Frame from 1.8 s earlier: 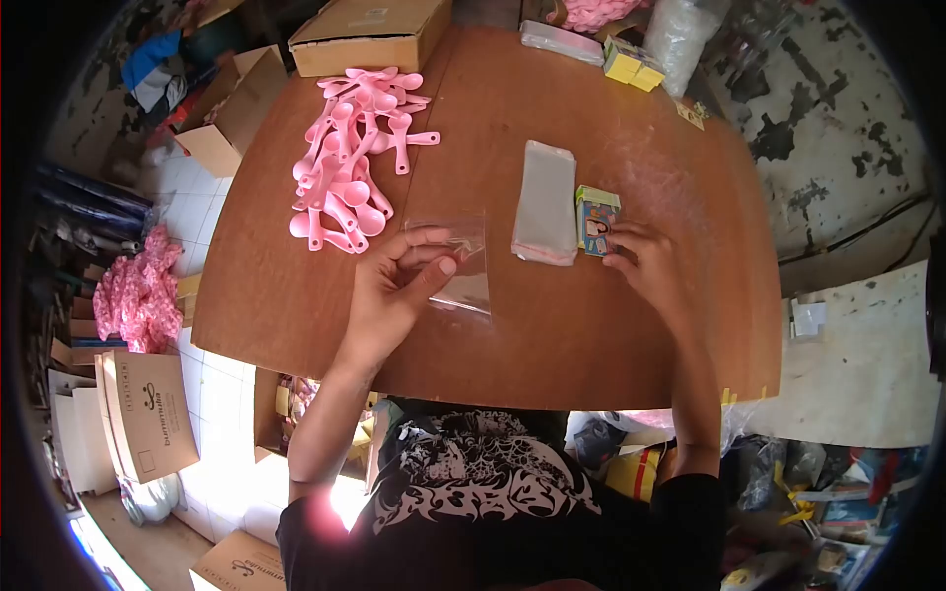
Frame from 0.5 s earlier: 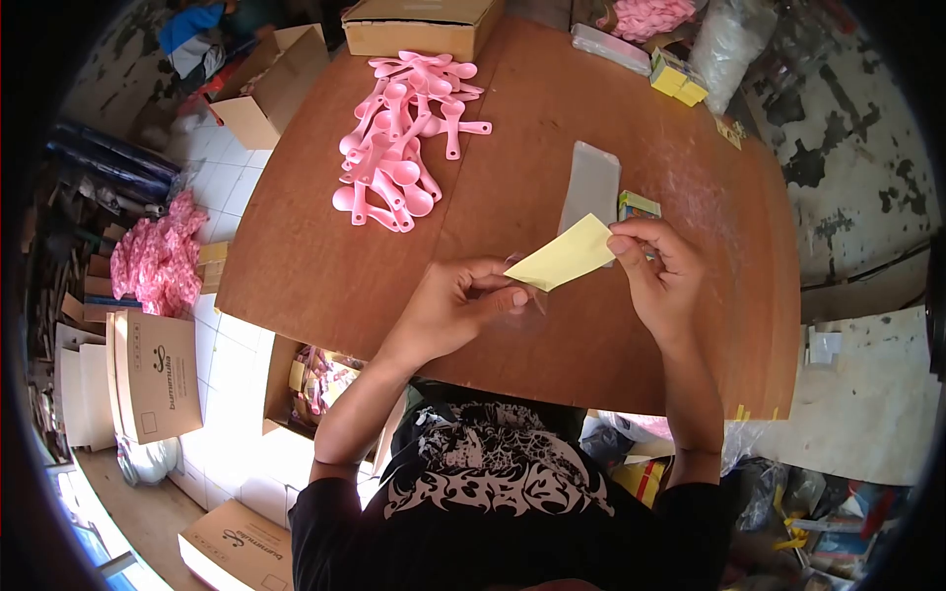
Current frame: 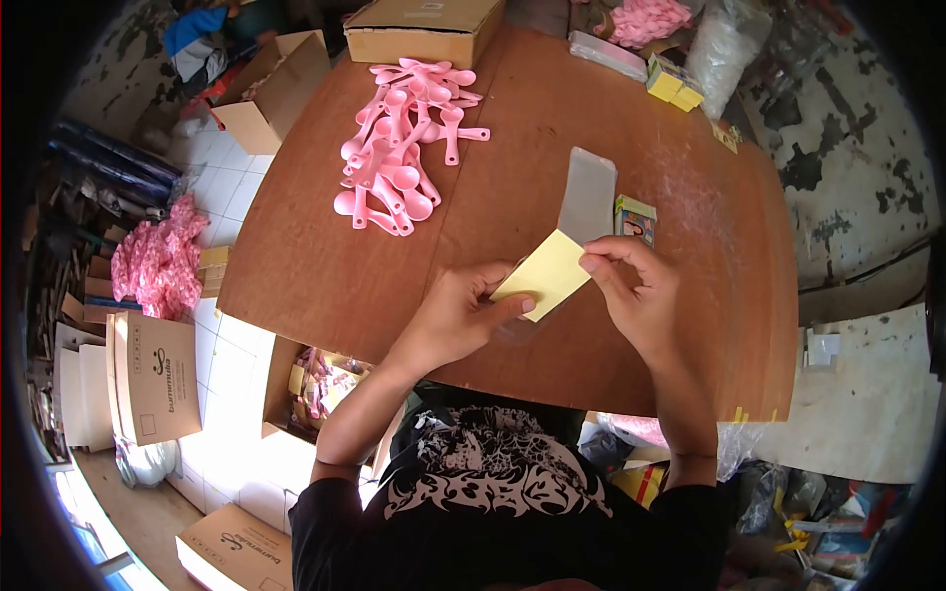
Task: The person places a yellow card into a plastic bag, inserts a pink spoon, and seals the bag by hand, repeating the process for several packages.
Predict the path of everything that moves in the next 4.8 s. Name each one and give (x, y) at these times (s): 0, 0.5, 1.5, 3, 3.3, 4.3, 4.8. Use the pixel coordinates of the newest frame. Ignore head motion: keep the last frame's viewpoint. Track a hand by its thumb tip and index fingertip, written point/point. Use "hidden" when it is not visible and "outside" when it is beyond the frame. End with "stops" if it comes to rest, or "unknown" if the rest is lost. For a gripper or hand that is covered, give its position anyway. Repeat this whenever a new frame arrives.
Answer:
clear plastic bag: (517, 307) (507, 303) (521, 297) (402, 312) (414, 307) (440, 288) (476, 299)
yellow card with printed front: (544, 275) (538, 283) (513, 305) (397, 347) (406, 346) (430, 331) (467, 336)
pink plastic spoon: hidden hidden hidden (420, 239) (420, 239) (541, 224) (541, 227)
bunch of pink plastic spoons: (387, 197) (387, 197) (387, 197) (465, 160) (480, 197) (494, 204) (494, 204)
left hand: (528, 300)/(534, 280) (526, 298)/(533, 275) (532, 264)/(543, 249) (412, 318)/(409, 287) (424, 316)/(422, 285) (450, 299)/(450, 266) (486, 297)/(492, 295)
right hand: (588, 254)/(588, 244) (576, 260)/(577, 250) (536, 290)/(526, 271) (453, 214)/(436, 200) (480, 210)/(459, 198) (594, 191)/(594, 175) (588, 192)/(587, 176)

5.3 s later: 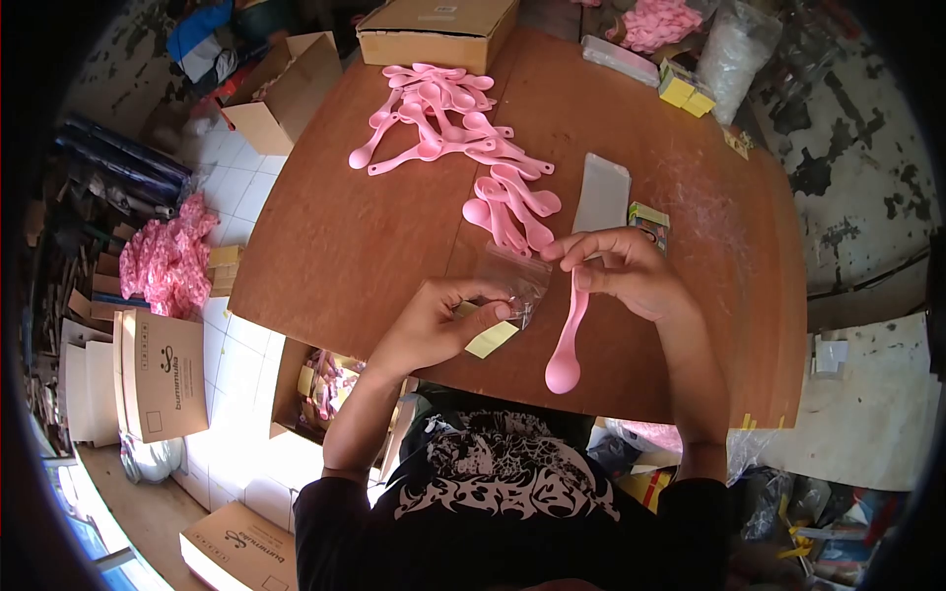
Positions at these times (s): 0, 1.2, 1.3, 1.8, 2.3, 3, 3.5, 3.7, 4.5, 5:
clear plastic bag: (506, 295) (534, 302) (536, 303) (536, 298) (575, 262) (545, 342) (583, 404) (576, 376) (549, 347) (577, 321)
yellow card with printed front: (489, 334) (513, 334) (513, 345) (523, 340) hidden hidden (555, 440) (548, 413) (544, 367) (572, 343)
pink plastic spoon: (571, 328) (560, 270) (551, 282) (547, 282) (569, 269) (541, 357) (586, 422) (578, 387) (565, 342) (591, 318)
left hand: (506, 304)/(511, 297) (539, 308)/(533, 289) (544, 313)/(540, 292) (548, 306)/(544, 273) (539, 271)/(524, 208) (540, 324)/(555, 308) (554, 386)/(570, 367) (542, 368)/(551, 347) (526, 323)/(533, 294) (551, 315)/(544, 237)
right hand: (575, 274)/(562, 260) (587, 242)/(598, 226) (580, 243)/(594, 228) (568, 251)/(578, 239) (587, 245)/(589, 229) (579, 317)/(583, 308) (706, 359)/(713, 363) (742, 252)/(735, 240) (580, 327)/(577, 317) (612, 298)/(614, 286)

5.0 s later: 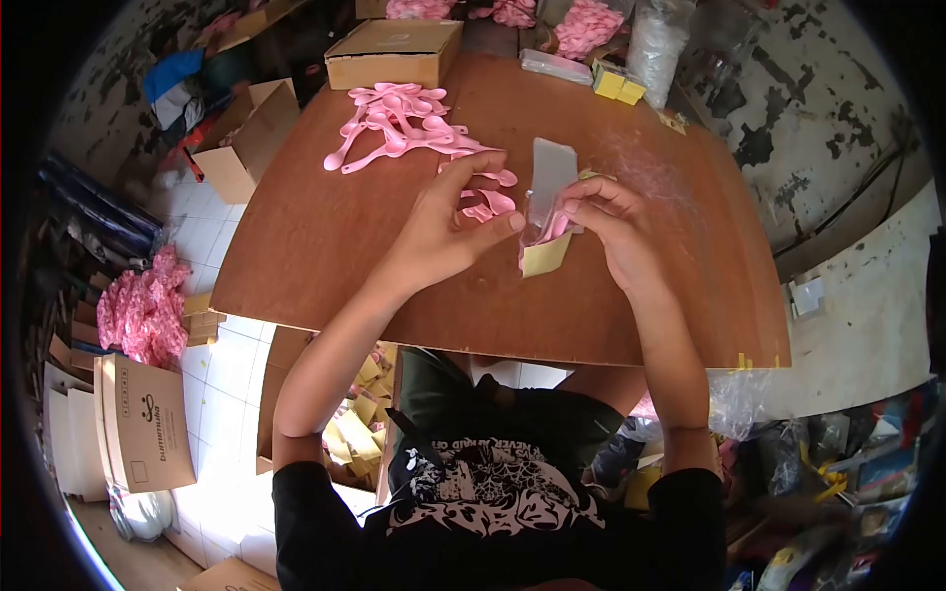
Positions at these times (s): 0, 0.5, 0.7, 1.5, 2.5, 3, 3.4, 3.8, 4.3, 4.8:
clear plastic bag: (544, 233) (543, 253) (545, 268) (535, 271) (479, 335) hidden hidden hidden hidden hidden
yellow card with printed front: (544, 256) (537, 282) (541, 290) (533, 288) hidden hidden hidden hidden hidden hidden
pink plastic spoon: (556, 226) (550, 242) (556, 247) (545, 246) hidden hidden hidden hidden hidden hidden
clear plastic bag: hidden hidden hidden hidden (561, 168) (554, 176) (538, 188) (536, 197) (514, 211) (524, 244)
yellow card with printed front: (602, 198) (602, 198) (602, 198) (602, 198) (602, 198) (602, 198) (602, 198) (602, 198) (600, 199) (568, 214)
left hand: (518, 217)/(502, 160) (529, 223)/(533, 218) (531, 222)/(534, 220) (511, 229)/(523, 224) (454, 338)/(471, 312) (452, 388)/(472, 357) (530, 217)/(545, 197) (528, 207)/(530, 199) (518, 187)/(517, 174) (536, 235)/(541, 215)
right hand: (570, 204)/(569, 194) (562, 217)/(559, 212) (572, 227)/(567, 220) (565, 235)/(556, 231) (573, 248)/(573, 239) (558, 205)/(560, 204) (559, 216)/(560, 214) (571, 222)/(570, 205) (613, 207)/(612, 198) (601, 188)/(597, 185)

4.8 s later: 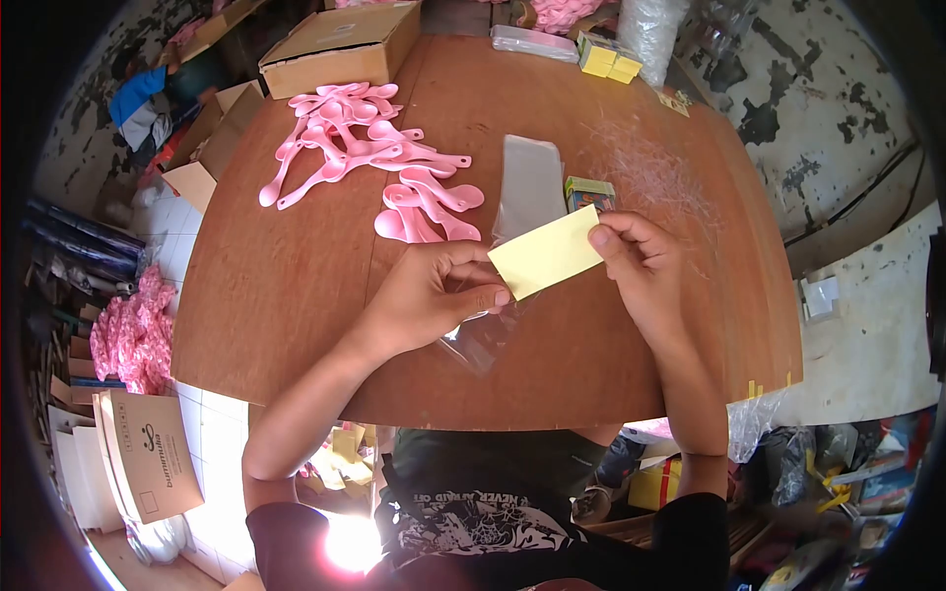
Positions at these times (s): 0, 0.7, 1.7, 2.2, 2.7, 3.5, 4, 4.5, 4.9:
clear plastic bag: (482, 325) (482, 336) (504, 338) (462, 365) (447, 360) (498, 358) (504, 345) (632, 243) (537, 334)
yellow card with printed front: (548, 253) (533, 277) (498, 334) (464, 380) (442, 394) (469, 377) (483, 365) (575, 241) (546, 359)
pink plastic spoon: (443, 191) (443, 191) (443, 191) (443, 191) (437, 190) (562, 258) (534, 283) (640, 221) (520, 312)
left hand: (502, 298)/(510, 265) (524, 299)/(529, 264) (547, 275)/(553, 254) (483, 363)/(478, 286) (443, 369)/(424, 297) (487, 363)/(490, 263) (494, 353)/(484, 254) (517, 359)/(472, 239) (545, 332)/(525, 246)
right hand: (593, 227)/(587, 219) (576, 257)/(574, 242) (538, 328)/(534, 293) (511, 317)/(502, 316) (469, 208)/(463, 196) (616, 215)/(603, 203) (580, 237)/(572, 231) (662, 219)/(661, 199) (589, 280)/(580, 268)

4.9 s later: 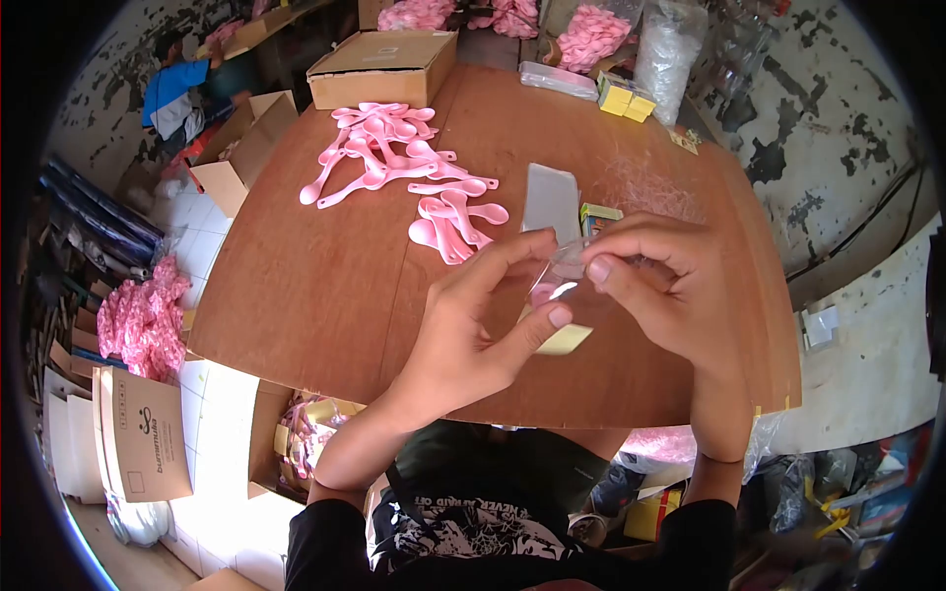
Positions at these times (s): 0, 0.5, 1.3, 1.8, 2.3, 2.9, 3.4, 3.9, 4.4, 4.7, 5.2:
clear plastic bag: (559, 293) (548, 357) (569, 326) (532, 309) (533, 323) (521, 325) (518, 333) (517, 346) (512, 345) (446, 469) hidden
yellow card with printed front: (560, 338) (535, 394) (540, 362) (529, 336) (519, 359) (515, 352) (515, 355) (514, 363) (510, 363) (440, 475) hidden
pink plastic spoon: (541, 297) hidden hidden (535, 305) (521, 325) (517, 315) (508, 309) (506, 313) (503, 312) hidden hidden
left hand: (562, 304)/(549, 236) (542, 328)/(556, 302) (526, 305)/(536, 280) (523, 288)/(531, 266) (515, 305)/(514, 284) (512, 298)/(511, 278) (495, 298)/(508, 286) (480, 307)/(498, 307) (502, 337)/(496, 311) (427, 463)/(435, 448) (312, 432)/(287, 415)
right hand: (598, 261)/(591, 253) (568, 314)/(568, 300) (718, 197)/(709, 189) (549, 313)/(541, 284) (684, 202)/(667, 197) (544, 303)/(537, 285) (550, 295)/(541, 285) (560, 309)/(541, 304) (535, 335)/(538, 310) (632, 289)/(636, 281) (655, 305)/(659, 305)

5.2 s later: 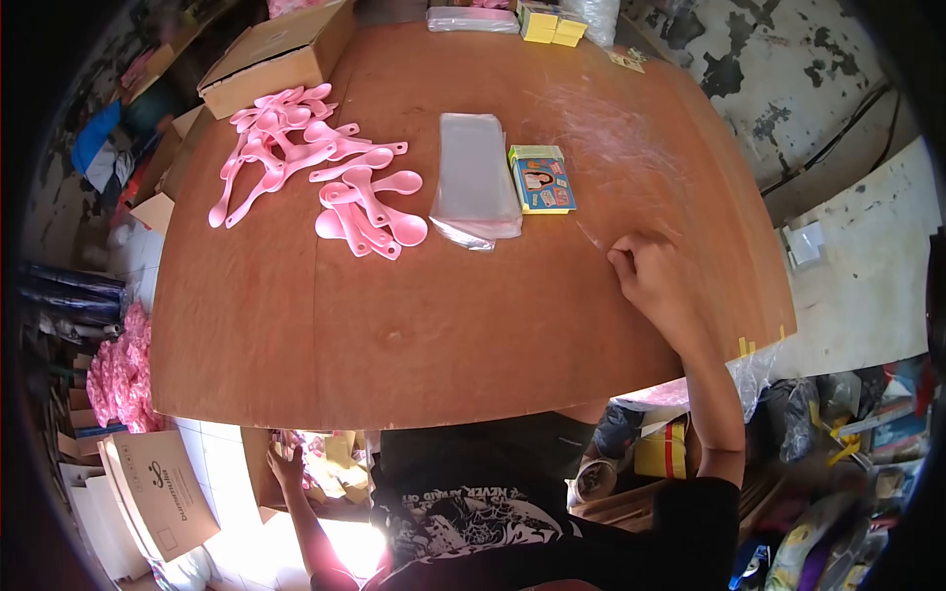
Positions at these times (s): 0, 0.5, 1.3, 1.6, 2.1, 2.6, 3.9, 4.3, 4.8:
clear plastic bag: (473, 171) (473, 171) (473, 171) (473, 171) (473, 171) (474, 175) (479, 189) (430, 231) (408, 224)
left hand: (299, 445)/(271, 435) (333, 459)/(317, 450) (321, 456)/(313, 445) (322, 449)/(314, 439) (259, 447)/(241, 451) (405, 254)/(408, 222) (440, 258)/(455, 225) (436, 253)/(434, 236) (389, 203)/(392, 180)
right hand: (616, 252)/(620, 251) (601, 241)/(605, 235) (695, 159)/(693, 156) (689, 142)/(683, 141) (671, 154)/(666, 150) (486, 215)/(486, 200) (504, 168)/(501, 168) (522, 204)/(517, 191) (557, 201)/(555, 191)

